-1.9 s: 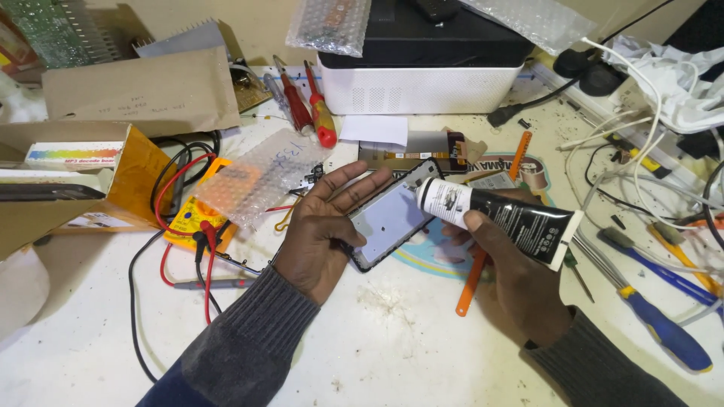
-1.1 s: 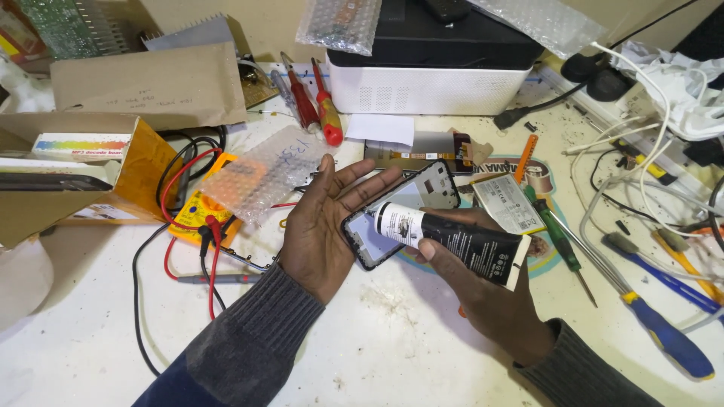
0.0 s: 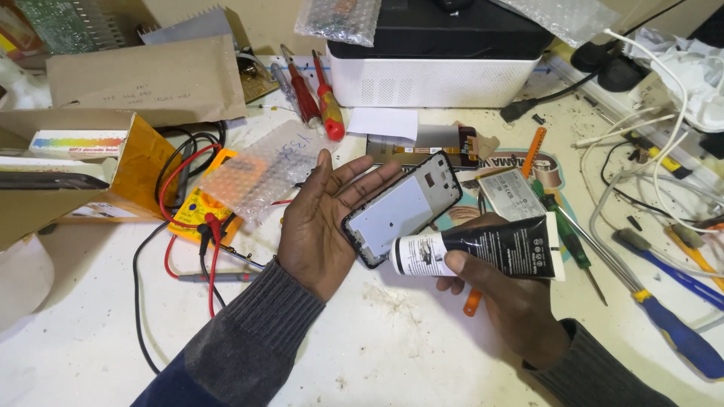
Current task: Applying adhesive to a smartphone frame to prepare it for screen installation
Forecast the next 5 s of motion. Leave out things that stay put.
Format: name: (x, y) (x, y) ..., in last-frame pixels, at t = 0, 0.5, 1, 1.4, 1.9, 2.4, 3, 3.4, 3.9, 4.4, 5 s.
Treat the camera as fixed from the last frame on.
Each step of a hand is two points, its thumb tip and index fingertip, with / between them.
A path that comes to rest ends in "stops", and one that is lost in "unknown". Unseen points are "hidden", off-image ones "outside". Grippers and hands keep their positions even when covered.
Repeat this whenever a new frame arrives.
black and white adhesive tube: (477, 251) (524, 227) (524, 227) (516, 232) (507, 238) (507, 238) (535, 220) (532, 224) (538, 223) (574, 198) (586, 198)
left hand: (321, 154)/(371, 160) (354, 175)/(373, 158) (342, 164)/(367, 163) (342, 164)/(369, 163) (344, 167)/(371, 163) (359, 178)/(376, 159) (380, 232)/(373, 167) stops
right hand: (452, 258)/(447, 251) (498, 224)/(494, 232) (504, 216)/(528, 173) (498, 223)/(514, 181) (487, 231)/(484, 233) (489, 231)/(484, 235) (516, 207)/(531, 171) (511, 211)/(525, 170) (509, 208)/(517, 177) (541, 181)/(526, 209) (543, 180)/(546, 219)

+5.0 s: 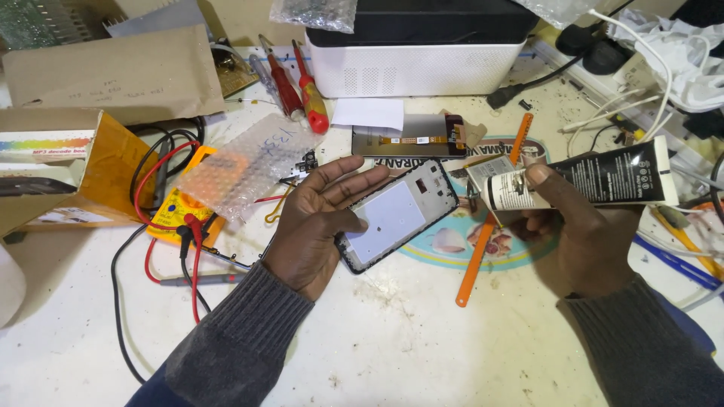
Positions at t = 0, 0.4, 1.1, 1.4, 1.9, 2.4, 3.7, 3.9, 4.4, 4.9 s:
grey smartphone frame with black rim: (395, 215) (396, 216) (395, 215) (396, 215) (394, 210) (394, 211) (371, 191) (378, 187) (379, 181) (353, 158)
black and white adhesive tube: (575, 183) (554, 194) (550, 193) (551, 192) (558, 188) (572, 185) (551, 175) (547, 157) (538, 165) (529, 181)
left hand: (366, 228)/(361, 164) (365, 229)/(360, 165) (365, 229)/(360, 165) (366, 229)/(361, 165) (372, 227)/(361, 165) (375, 221)/(365, 161) (360, 204)/(343, 155) (364, 225)/(349, 152) (373, 229)/(355, 144) (322, 164)/(308, 186)
right hand: (531, 166)/(535, 206) (505, 229)/(513, 190) (501, 235)/(510, 189) (503, 231)/(511, 188) (513, 205)/(516, 184) (531, 168)/(533, 189) (577, 153)/(506, 161) (598, 145)/(527, 162) (583, 153)/(510, 168) (585, 163)/(496, 206)

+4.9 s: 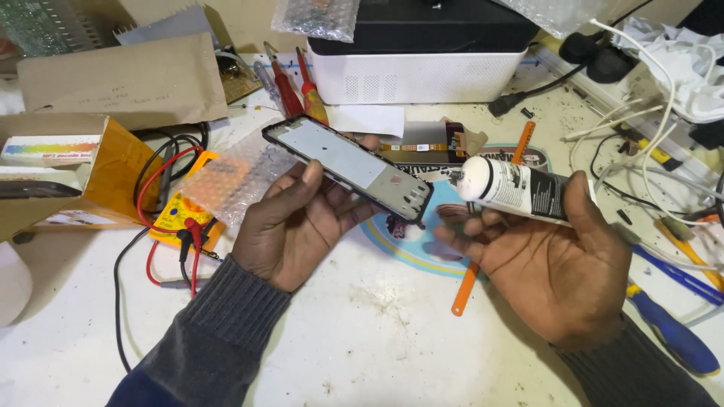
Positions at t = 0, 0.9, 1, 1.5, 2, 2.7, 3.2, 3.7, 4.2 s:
grey smartphone frame with black rim: (350, 166) (328, 163) (335, 165) (304, 163) (281, 157) (280, 157) stops
black and white adhesive tube: (524, 192) (530, 245) (527, 259) (527, 316) (506, 319) (498, 320) (498, 310) (493, 317) (500, 309)
left hand: (319, 172)/(304, 193) (265, 144)/(358, 119) (270, 147)/(366, 124) (266, 192)/(333, 108) (248, 210)/(324, 99) (247, 213)/(321, 98) (243, 212)/(319, 96) stops
right hand: (580, 175)/(490, 217) (535, 253)/(501, 226) (522, 277)/(507, 241) (518, 353)/(499, 269) (484, 339)/(481, 271) (475, 344)/(467, 281) (483, 327)/(479, 273) (472, 332)/(474, 276) (480, 334)/(465, 270)

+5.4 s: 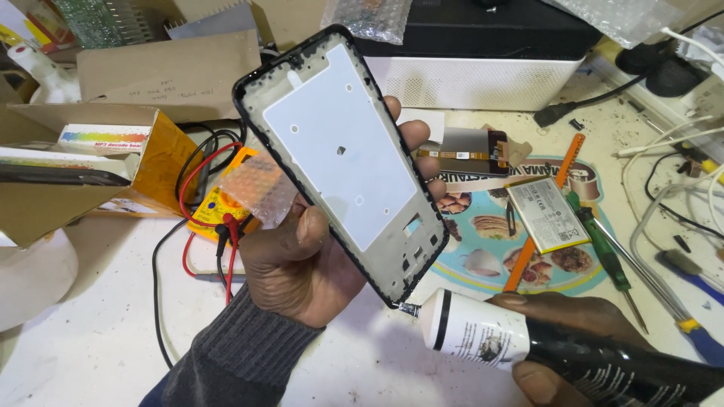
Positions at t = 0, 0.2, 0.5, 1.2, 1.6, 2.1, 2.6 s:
black and white adhesive tube: (541, 345) (542, 345) (543, 345) (546, 343) (547, 344) (598, 299) (591, 301)
right hand: (522, 361)/(514, 298) (521, 357)/(514, 298) (521, 354)/(514, 299) (517, 357)/(502, 301) (525, 354)/(507, 291) (594, 313)/(591, 261) (588, 309)/(571, 256)

